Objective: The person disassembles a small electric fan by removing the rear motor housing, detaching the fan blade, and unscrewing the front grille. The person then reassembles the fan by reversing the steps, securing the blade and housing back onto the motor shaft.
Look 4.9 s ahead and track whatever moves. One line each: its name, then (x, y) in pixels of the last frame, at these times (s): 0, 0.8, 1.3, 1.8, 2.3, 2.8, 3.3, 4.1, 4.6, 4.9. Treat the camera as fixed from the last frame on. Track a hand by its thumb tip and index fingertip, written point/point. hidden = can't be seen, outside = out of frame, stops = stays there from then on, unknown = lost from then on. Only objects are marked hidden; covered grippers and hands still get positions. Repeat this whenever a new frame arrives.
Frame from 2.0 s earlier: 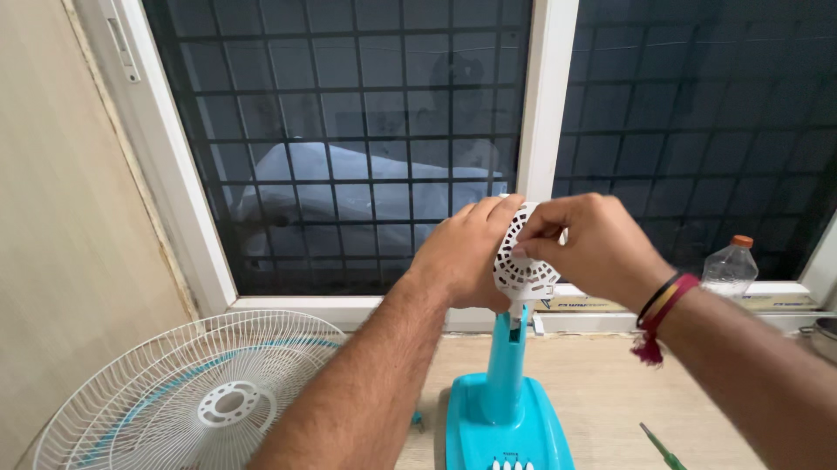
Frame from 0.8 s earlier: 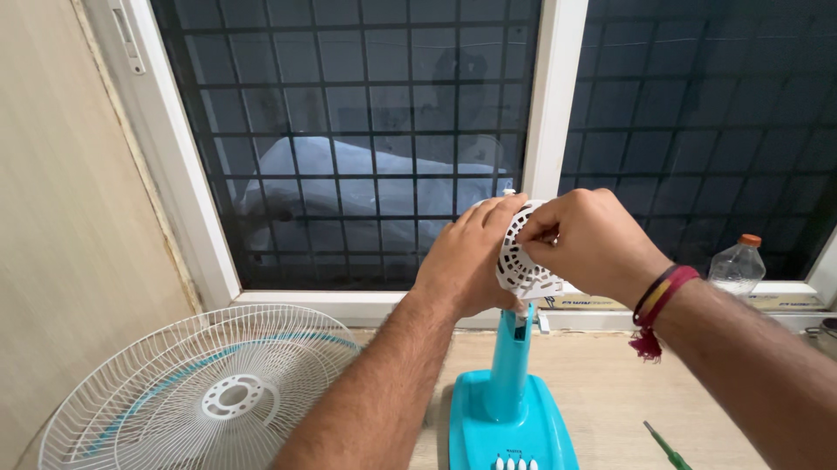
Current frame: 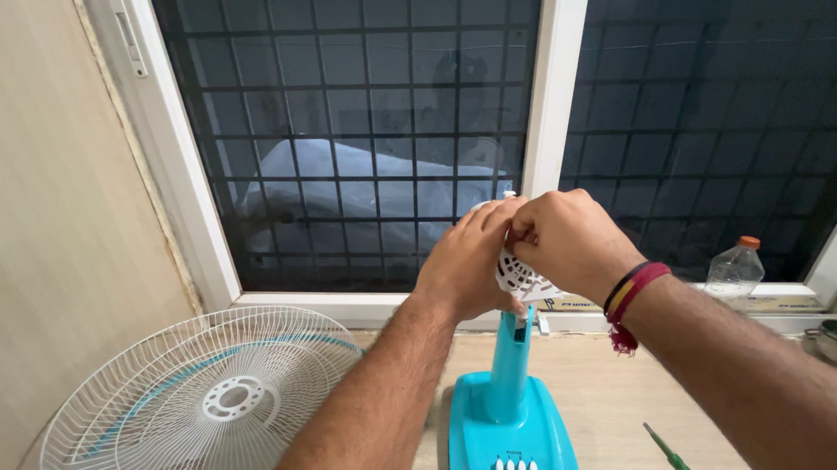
teal table fan with white motor housing: (517, 270) (515, 271) (515, 271) (511, 269) (535, 266) (521, 267) (518, 262) (539, 248) (542, 248) (549, 243)
left hand: (525, 322)/(529, 201) (523, 322)/(520, 201) (523, 323)/(520, 203) (519, 321)/(522, 202) (523, 316)/(521, 195) (507, 311)/(518, 189) (418, 351)/(423, 344) (546, 303)/(547, 242) (538, 279)/(566, 247) (541, 290)/(578, 266)
right hand: (518, 242)/(522, 243) (528, 252)/(524, 247) (529, 253)/(523, 246) (525, 262)/(526, 242) (619, 279)/(622, 295) (546, 240)/(562, 240) (556, 245)/(561, 254) (555, 253)/(557, 254) (596, 267)/(600, 288) (659, 458)/(685, 459)

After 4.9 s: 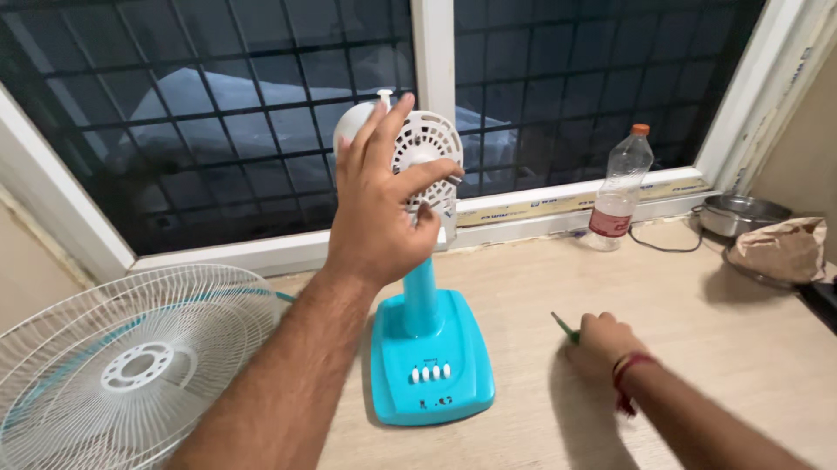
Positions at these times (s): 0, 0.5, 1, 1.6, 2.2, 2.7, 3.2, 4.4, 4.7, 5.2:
teal table fan with white motor housing: (425, 159) (429, 184) (415, 185) (412, 189) (392, 166) (388, 172) (393, 171) (397, 189) (406, 189) (402, 184)
green screwdriver: (569, 332) (516, 160) (439, 179) (423, 180) hidden hidden hidden hidden (392, 169) (398, 177)
left hand: (424, 213)/(456, 181) (414, 203)/(420, 114) (391, 184)/(409, 105) (387, 178)/(413, 107) (414, 163)/(425, 131) (417, 158)/(415, 119) (402, 159)/(413, 107) (393, 221)/(408, 126) (400, 214)/(405, 117) (402, 212)/(403, 123)
right hand: (563, 344)/(585, 340) (532, 171)/(533, 182) (433, 188)/(446, 173) (429, 190)/(442, 177) (409, 179)/(408, 146) (412, 185)/(414, 137) (427, 188)/(437, 184) (421, 182)/(435, 161) (451, 183)/(428, 162) (436, 193)/(444, 169)

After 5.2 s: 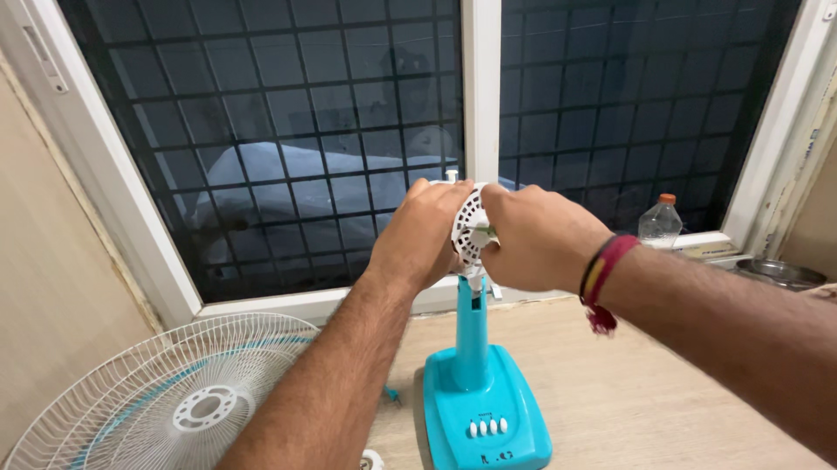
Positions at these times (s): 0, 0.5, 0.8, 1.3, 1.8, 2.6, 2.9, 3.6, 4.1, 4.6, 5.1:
green screwdriver: (484, 230) (484, 231) (484, 232) (486, 233) (488, 234) (481, 229) (501, 227) (485, 233) stops
left hand: (467, 261)/(471, 189) (466, 260)/(475, 188) (466, 279)/(475, 186) (449, 286)/(478, 195) (469, 294)/(468, 185) (478, 288)/(467, 182) stops
right hand: (501, 244)/(507, 225) (489, 235)/(506, 225) (498, 241)/(499, 230) (501, 250)/(501, 249) (498, 239)/(507, 237) (495, 225)/(514, 228) (501, 231)/(513, 225) (499, 231)/(513, 231) (498, 238)/(508, 226) (487, 228)/(507, 245) (504, 251)/(501, 237)

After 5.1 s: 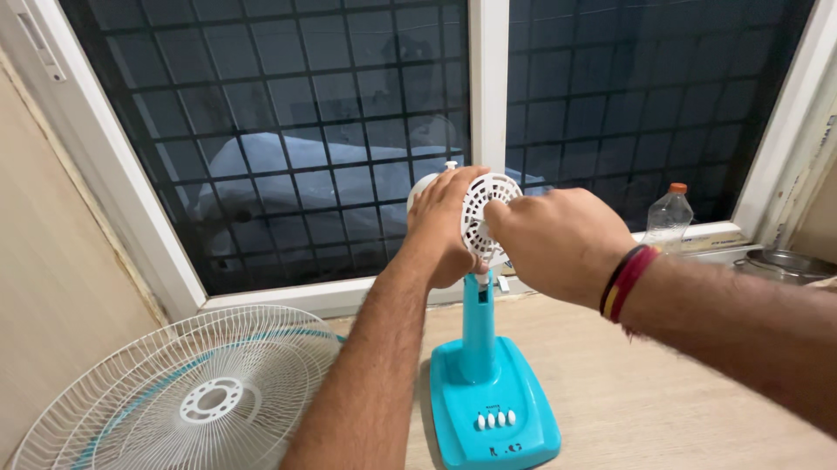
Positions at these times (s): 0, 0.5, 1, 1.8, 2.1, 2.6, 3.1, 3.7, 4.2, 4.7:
green screwdriver: (498, 224) (493, 225) (478, 222) hidden hidden hidden hidden hidden hidden hidden
right hand: (518, 242)/(514, 227) (512, 228)/(516, 221) (522, 238)/(524, 233) (516, 243)/(519, 229) (508, 234)/(518, 229) (521, 232)/(517, 219) (513, 238)/(511, 233) (520, 240)/(509, 219) (509, 249)/(519, 246) (508, 251)/(517, 247)

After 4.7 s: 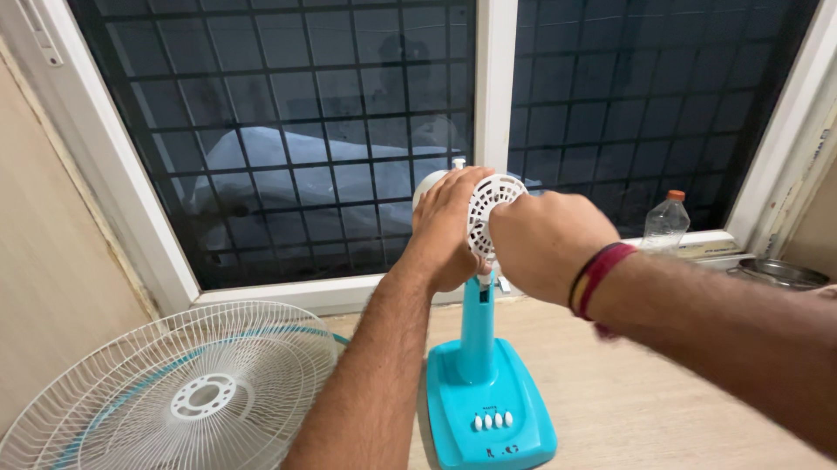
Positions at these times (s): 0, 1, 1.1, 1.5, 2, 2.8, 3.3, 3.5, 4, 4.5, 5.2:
green screwdriver: hidden hidden hidden hidden (590, 368) (589, 373) (607, 393) stops
white plastic lock nut: hidden hidden hidden hidden hidden hidden (374, 461) (374, 461) (374, 461) (365, 467) (342, 467)
left hand: (492, 279)/(486, 169) (486, 256)/(479, 168) (486, 257)/(482, 168) (489, 246)/(478, 170) (490, 248)/(484, 174) (454, 337)/(433, 272) outside/(374, 422) outside/(352, 422) (369, 466)/(346, 425) outside/(363, 422) (352, 466)/(341, 438)
right hand: (516, 250)/(526, 247) (502, 223)/(509, 225) (496, 219)/(516, 212) (594, 276)/(593, 293) (585, 392)/(581, 373) (579, 394)/(586, 371) (556, 408)/(565, 371) (529, 430)/(538, 389) outside/(422, 460) outside/(393, 438) (379, 468)/(361, 455)

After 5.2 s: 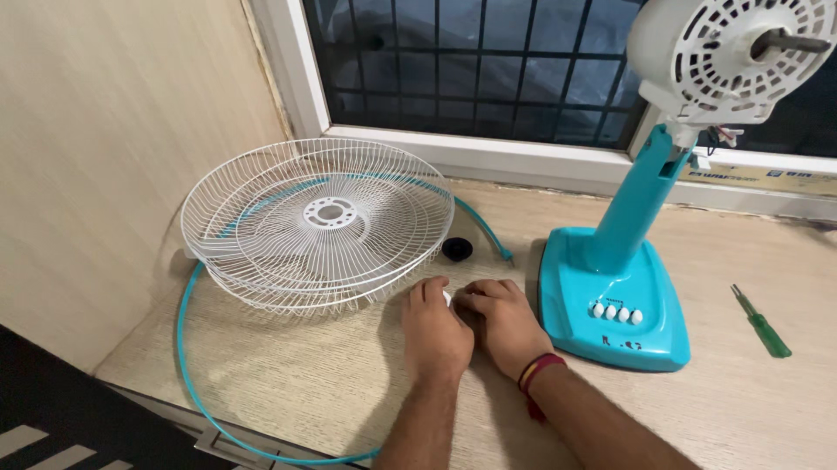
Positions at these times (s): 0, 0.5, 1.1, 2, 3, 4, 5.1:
teal table fan with white motor housing: (732, 55) (732, 55) (732, 55) (732, 55) (732, 55) (756, 63) (752, 64)
white plastic lock nut: (447, 299) (451, 298) (446, 297) (465, 306) (465, 306) hidden hidden
small metal screw: hidden hidden hidden hidden (677, 249) (726, 148) (772, 107)
left hand: (452, 305)/(446, 278) (454, 305)/(441, 269) (450, 308)/(443, 273) (473, 311)/(449, 274) (664, 244)/(668, 232) (788, 44)/outside (775, 94)/outside
right hand: (476, 315)/(461, 299) (469, 311)/(462, 301) (478, 309)/(469, 301) (599, 281)/(594, 268) (683, 260)/(672, 252) (739, 150)/(717, 149) (780, 108)/(763, 109)

